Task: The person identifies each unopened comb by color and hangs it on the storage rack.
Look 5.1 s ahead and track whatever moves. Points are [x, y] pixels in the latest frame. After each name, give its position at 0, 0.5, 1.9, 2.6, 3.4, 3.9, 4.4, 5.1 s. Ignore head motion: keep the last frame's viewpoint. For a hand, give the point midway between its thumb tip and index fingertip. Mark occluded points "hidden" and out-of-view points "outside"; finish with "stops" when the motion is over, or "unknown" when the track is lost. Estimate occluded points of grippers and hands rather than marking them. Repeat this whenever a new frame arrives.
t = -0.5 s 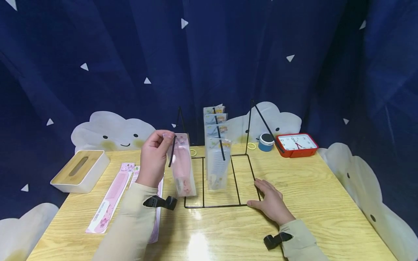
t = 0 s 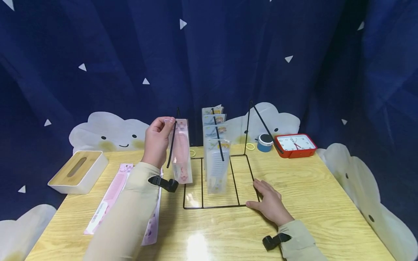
pink comb in clear packaging: [181, 152] [183, 141] [183, 136] stops
pink comb in clear packaging: [155, 217] [155, 217] [155, 217] [156, 211] [159, 202] [162, 198] [170, 204] [175, 186]
left hand: [176, 120] [177, 112] [153, 166] [154, 177] [151, 158] [157, 164] [163, 166] [169, 151]

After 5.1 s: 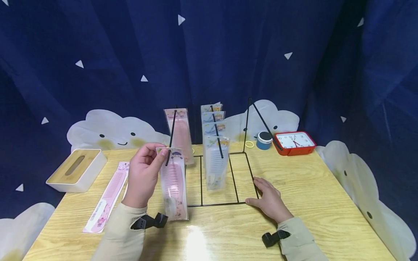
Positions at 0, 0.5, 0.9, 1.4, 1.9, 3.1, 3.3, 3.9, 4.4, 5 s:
pink comb in clear packaging: [174, 184] [175, 166] [179, 154] [179, 147] [179, 142] stops
pink comb in clear packaging: [136, 201] [136, 201] [136, 201] [136, 201] [136, 201] [136, 201] [136, 202] [144, 218] [147, 215] [156, 211]
left hand: [168, 149] [171, 134] [172, 124] [173, 118] [158, 128] [141, 163] [143, 171] [149, 178] [155, 170] [161, 172]

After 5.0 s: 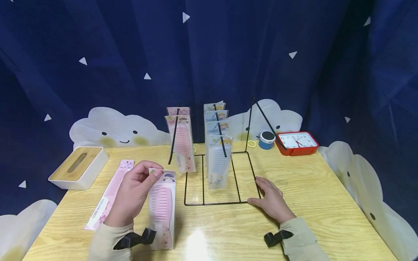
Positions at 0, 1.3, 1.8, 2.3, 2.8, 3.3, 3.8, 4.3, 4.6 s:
pink comb in clear packaging: [162, 210] [176, 184] [178, 173] [180, 163] [181, 155] stops
left hand: [164, 171] [172, 153] [174, 142] [176, 132] [176, 125] [165, 131] [141, 145] [129, 156] [128, 164]

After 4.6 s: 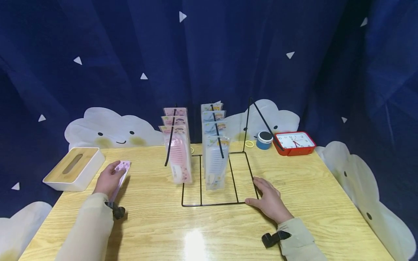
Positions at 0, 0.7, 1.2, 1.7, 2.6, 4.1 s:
pink comb in floral packaging: [120, 182] [121, 205] [126, 210] [135, 213] [161, 209] hidden
left hand: [124, 165] [129, 178] [136, 172] [145, 170] [161, 169] unknown

